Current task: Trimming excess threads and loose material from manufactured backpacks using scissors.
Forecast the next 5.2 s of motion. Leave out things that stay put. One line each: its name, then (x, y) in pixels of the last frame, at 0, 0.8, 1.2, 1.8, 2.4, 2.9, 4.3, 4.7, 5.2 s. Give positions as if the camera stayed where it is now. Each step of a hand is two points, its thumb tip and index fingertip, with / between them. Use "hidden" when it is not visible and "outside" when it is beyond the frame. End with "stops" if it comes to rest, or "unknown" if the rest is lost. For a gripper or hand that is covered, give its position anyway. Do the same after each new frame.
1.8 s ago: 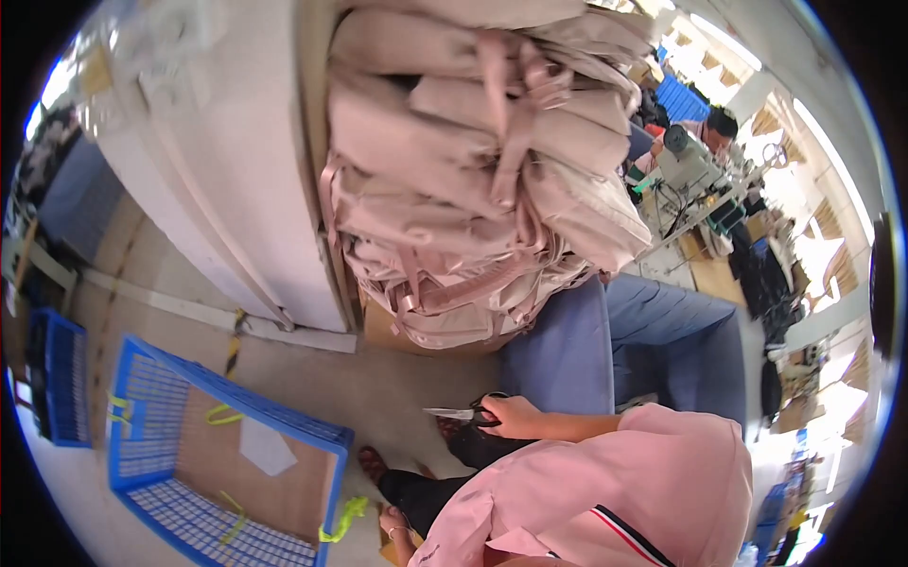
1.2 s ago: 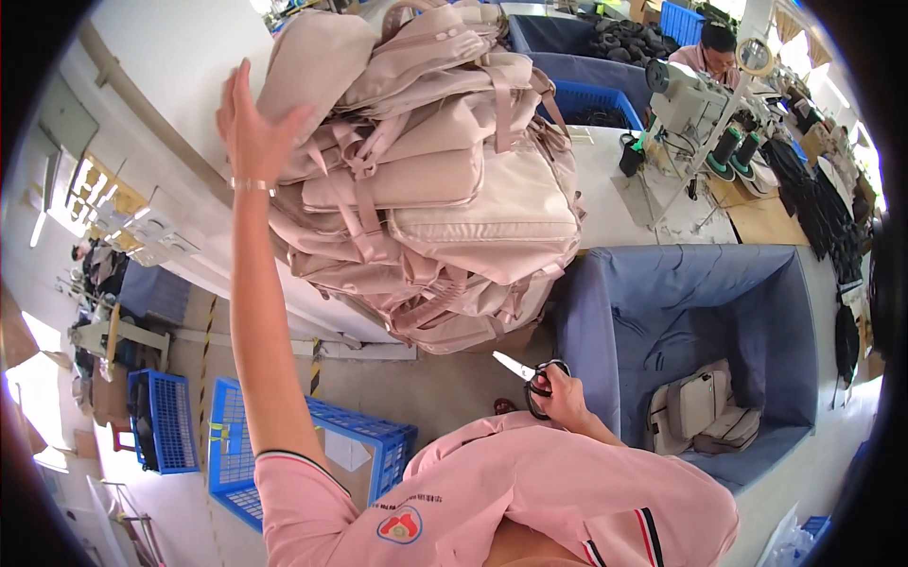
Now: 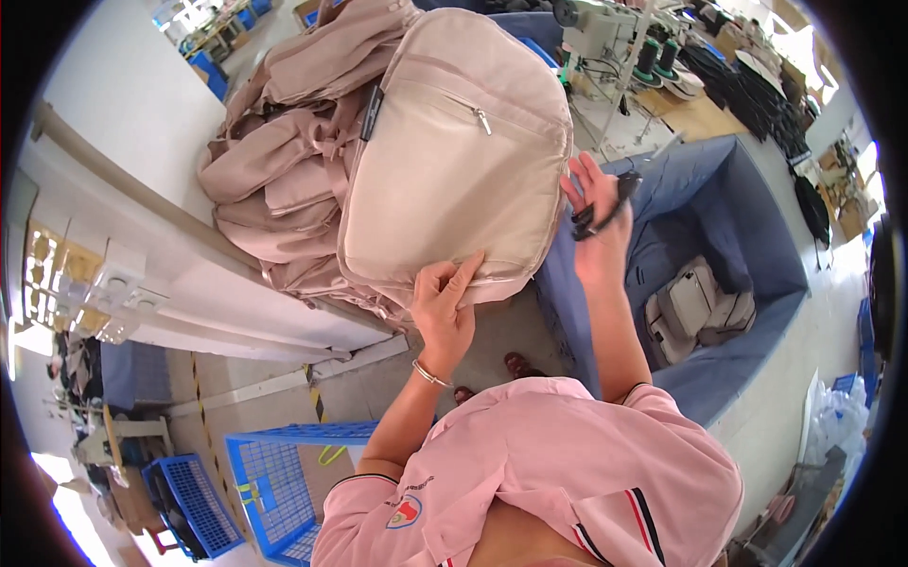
black-handled scissors: (607, 207) (609, 177) (594, 154) (571, 157) (582, 230) (552, 214) (572, 169) (507, 221) (522, 242)
pink zippered backpack panel: (457, 159) (479, 179) (441, 183) (425, 212) (422, 231) hidden (453, 298) (428, 298) (434, 306)
left hand: (459, 296)/(480, 255) (381, 220)/(366, 206) (363, 318)/(369, 299) (387, 366)/(368, 323) (365, 345)/(354, 313) unknown
right hand: (615, 180)/(597, 171) (570, 196)/(583, 181) (553, 171)/(565, 153) (542, 170)/(553, 161) (573, 251)/(589, 224) (541, 241)/(578, 218) (540, 189)/(549, 155) (506, 242)/(511, 218) (521, 270)/(532, 245)

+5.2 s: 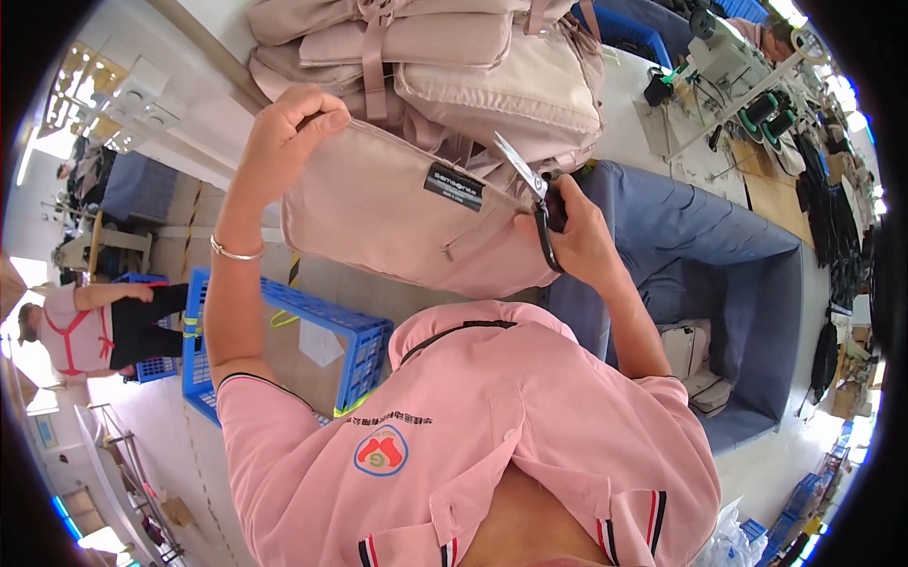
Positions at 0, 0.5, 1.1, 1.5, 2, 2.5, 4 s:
black-handled scissors: (538, 194) (525, 198) (504, 193) (515, 179) (542, 179) (535, 190) (473, 206)
pink zippered backpack panel: (411, 210) (402, 202) (394, 206) (400, 218) (415, 215) (389, 216) (275, 291)
left hand: (340, 114)/(334, 118) (342, 128)/(334, 131) (336, 124)/(329, 130) (375, 118)/(378, 112) (370, 256)/(379, 246) (338, 277)/(361, 254) (259, 352)/(272, 332)
right hand: (521, 220)/(547, 203) (523, 230)/(559, 192) (510, 222)/(542, 200) (496, 201)/(508, 185) (501, 226)/(513, 201) (516, 227)/(524, 209) (456, 226)/(465, 214)

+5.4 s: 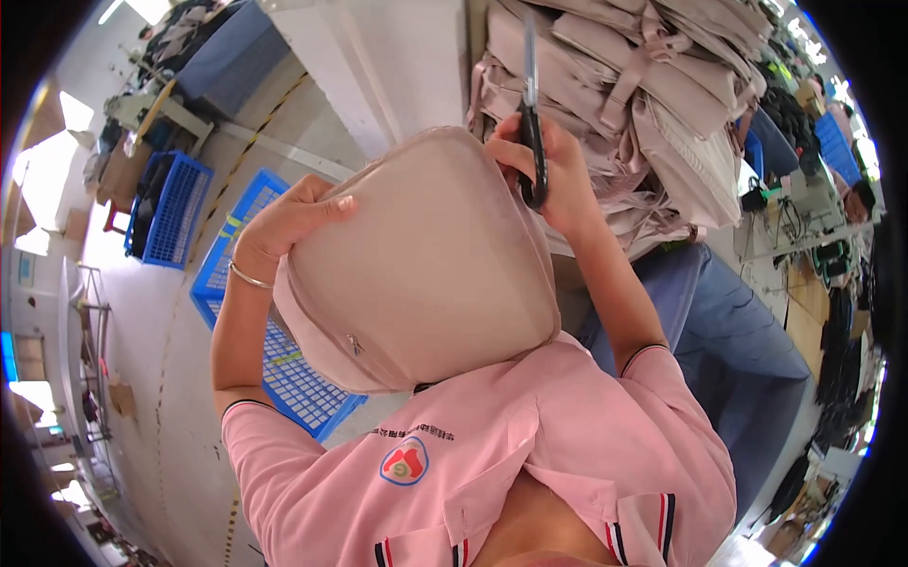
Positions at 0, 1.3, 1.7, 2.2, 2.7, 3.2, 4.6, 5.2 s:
black-handled scissors: (531, 120) (573, 182) (583, 167) (585, 207) (602, 260) (642, 312) (723, 254) (731, 247)
pink zippered backpack panel: (423, 262) (459, 249) (450, 254) (332, 266) (320, 302) (388, 308) stops
pink zippered backpack panel: hidden hidden hidden hidden hidden (720, 16) (641, 141) (648, 168)
left hand: (356, 206)/(351, 223) (394, 204)/(384, 214) (393, 211)/(382, 221) (253, 277)/(267, 266) (315, 316)/(323, 323) (699, 32)/outside (600, 7)/(589, 3) (705, 78)/(699, 69)
right hand: (494, 143)/(501, 138) (568, 217)/(599, 188) (586, 200)/(617, 165) (581, 230)/(610, 216) (583, 277)/(613, 267) (630, 330)/(652, 332) (709, 244)/(718, 243) (711, 233)/(723, 240)

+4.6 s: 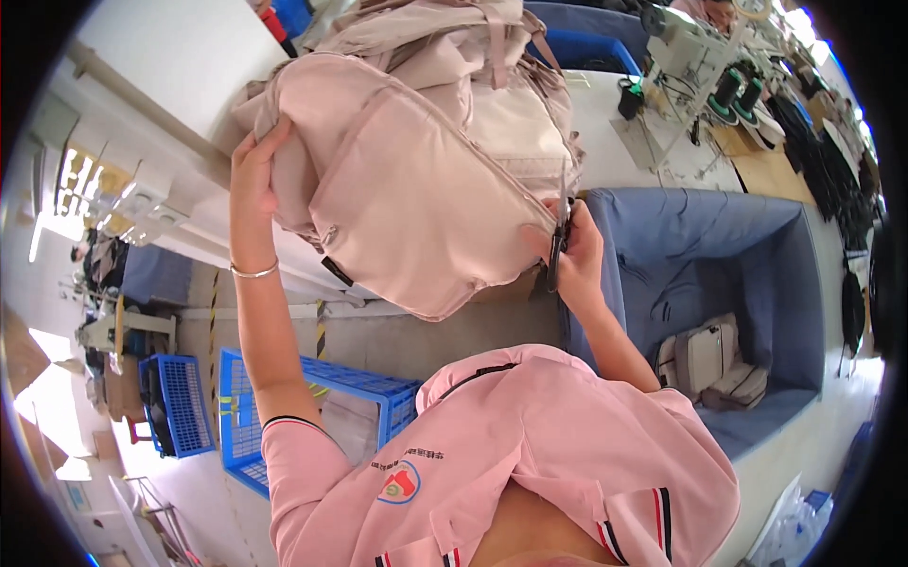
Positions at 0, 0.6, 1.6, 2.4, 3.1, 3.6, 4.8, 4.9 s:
black-handled scissors: (560, 230) (561, 218) (524, 203) (468, 191) (454, 207) (453, 229) (516, 237) (515, 235)
pink zippered backpack panel: (411, 191) (423, 216) (415, 225) (401, 221) (400, 230) (374, 242) (378, 254) (375, 254)
left hand: (291, 121)/(295, 114) (388, 100)/(384, 94) (379, 128)/(368, 128) (384, 144)/(377, 143) (333, 227)/(298, 216) (437, 332)/(434, 326) (374, 366)/(373, 348) (369, 367)/(368, 349)
right hand: (533, 235)/(550, 221) (524, 226)/(550, 217) (514, 240)/(558, 212) (478, 215)/(493, 192) (473, 227)/(476, 202) (476, 244)/(479, 220) (517, 258)/(524, 232) (517, 256)/(524, 232)

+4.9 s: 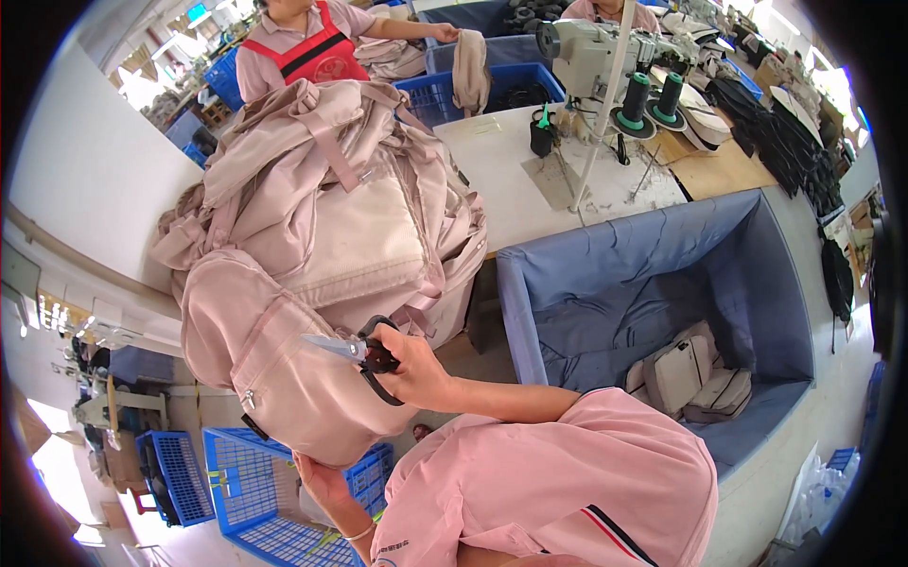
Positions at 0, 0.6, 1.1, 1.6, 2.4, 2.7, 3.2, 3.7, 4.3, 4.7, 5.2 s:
black-handled scissors: (362, 350) (381, 353) (415, 330) (355, 395) (345, 426) (387, 361) (408, 303) (385, 329) (377, 343) (422, 343) (365, 360)
pink zippered backpack panel: (281, 361) (282, 358) (293, 399) (306, 450) (315, 419) (331, 403) (307, 391) (299, 376) (296, 379) (286, 390) (280, 410)
left hand: (299, 453)/(296, 438) (260, 469)/(255, 457) (205, 500)/(199, 494) (253, 470)/(249, 467) (280, 451)/(257, 435) (266, 405)/(240, 363) (218, 338)/(217, 325) (215, 334)/(217, 323) (224, 330)/(226, 323) (210, 356)/(213, 347) (213, 365)/(211, 353)
right hand: (368, 369)/(369, 347) (382, 372)/(391, 356) (400, 350)/(413, 335) (376, 409)/(371, 382) (362, 436)/(352, 410) (366, 387)/(364, 364) (402, 338)/(415, 319) (397, 362)/(403, 312) (390, 371)/(408, 339) (423, 374)/(440, 332) (360, 399)/(361, 355)

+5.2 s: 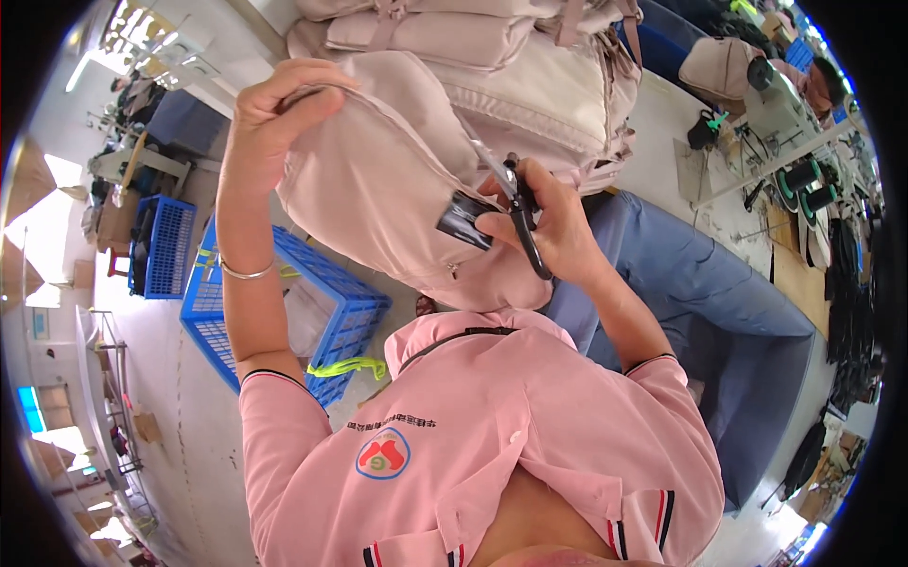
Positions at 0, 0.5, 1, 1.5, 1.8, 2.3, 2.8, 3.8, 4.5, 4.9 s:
black-handled scissors: (514, 196) (470, 194) (477, 198) (420, 218) (377, 222) (392, 237) (461, 245) (637, 267) (647, 266) (667, 192)
pink zippered backpack panel: (397, 191) (365, 207) (319, 227) (239, 300) (198, 318) (189, 298) (194, 260) hidden hidden hidden
left hand: (336, 101)/(344, 86) (346, 138)/(357, 119) (291, 175)/(299, 159) (177, 300)/(180, 294) (152, 350)/(152, 348) (202, 309)/(202, 307) (237, 172)/(252, 168) (832, 293)/(808, 301) (747, 128)/(756, 124) outside
right hand: (484, 231)/(506, 189) (455, 263)/(499, 190) (428, 232)/(461, 197) (397, 230)/(414, 232) (355, 233)/(376, 233) (379, 231)/(384, 238) (436, 247)/(449, 255) (623, 268)/(606, 274) (642, 257)/(625, 268) (656, 191)/(657, 207)

